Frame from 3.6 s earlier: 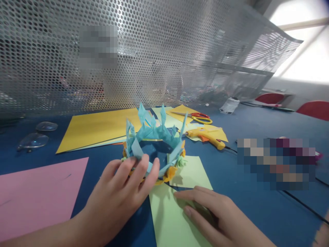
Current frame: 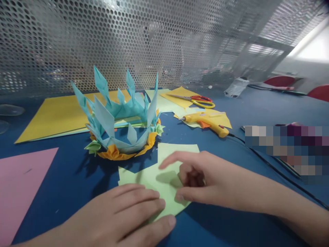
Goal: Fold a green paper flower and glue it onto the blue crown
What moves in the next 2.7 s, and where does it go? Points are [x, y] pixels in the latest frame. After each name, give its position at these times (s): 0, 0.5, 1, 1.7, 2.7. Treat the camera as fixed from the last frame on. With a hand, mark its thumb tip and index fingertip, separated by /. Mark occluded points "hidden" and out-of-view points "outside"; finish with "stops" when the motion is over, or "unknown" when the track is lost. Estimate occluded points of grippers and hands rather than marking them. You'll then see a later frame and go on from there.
left hand: [148, 224]/[171, 225] [157, 230]/[173, 222] [144, 218]/[172, 219] [143, 227]/[175, 217] [149, 223]/[176, 221]
right hand: [177, 196]/[161, 172] [176, 192]/[165, 193] [177, 193]/[170, 196] [179, 197]/[167, 191] [181, 186]/[172, 194]

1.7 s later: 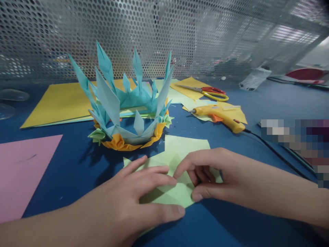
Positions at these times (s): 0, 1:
left hand: [148, 221]/[183, 213] [155, 218]/[185, 219]
right hand: [188, 193]/[175, 186] [190, 182]/[180, 190]

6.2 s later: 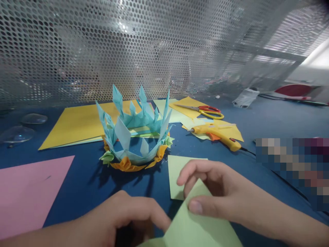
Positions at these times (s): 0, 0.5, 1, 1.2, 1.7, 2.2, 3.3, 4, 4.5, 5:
folded green paper: [193, 230] [186, 237] [180, 237] [178, 237] [174, 234] [155, 233] [142, 228] [148, 227] [150, 226] [154, 223]
green paper offcut: hidden hidden hidden hidden hidden hidden [181, 195] [197, 202] [205, 196] [214, 185]
right hand: [183, 220]/[178, 192] [175, 244]/[177, 220] [175, 228]/[184, 225] [176, 224]/[186, 228] [177, 214]/[187, 221] [180, 216]/[184, 198] [182, 172]/[194, 182] [207, 161]/[213, 178] [213, 155]/[221, 171] [218, 149]/[226, 158]

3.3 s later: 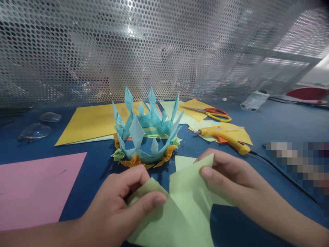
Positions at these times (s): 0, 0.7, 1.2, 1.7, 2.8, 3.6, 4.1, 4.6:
folded green paper: [157, 220] [161, 219] [163, 219] [167, 216] [171, 215] [186, 225] [189, 230] [186, 221]
green paper offcut: [193, 192] [210, 198] [217, 194] [226, 185] [222, 206] [247, 103] [211, 111] [204, 119]
small green paper square: [185, 163] [185, 163] [185, 163] [185, 163] [185, 163] [244, 106] [211, 112] [203, 120]
left hand: [163, 190]/[139, 205] [161, 185]/[142, 201] [157, 184]/[141, 203] [157, 183]/[140, 202] [159, 193]/[159, 183] [149, 212]/[179, 220] [155, 212]/[185, 221] [151, 211]/[171, 198]
right hand: [195, 170]/[205, 181] [220, 159]/[225, 177] [226, 154]/[233, 170] [231, 149]/[238, 158] [201, 176]/[205, 176] [257, 95]/[256, 99] [209, 103]/[208, 101] [199, 110]/[198, 107]

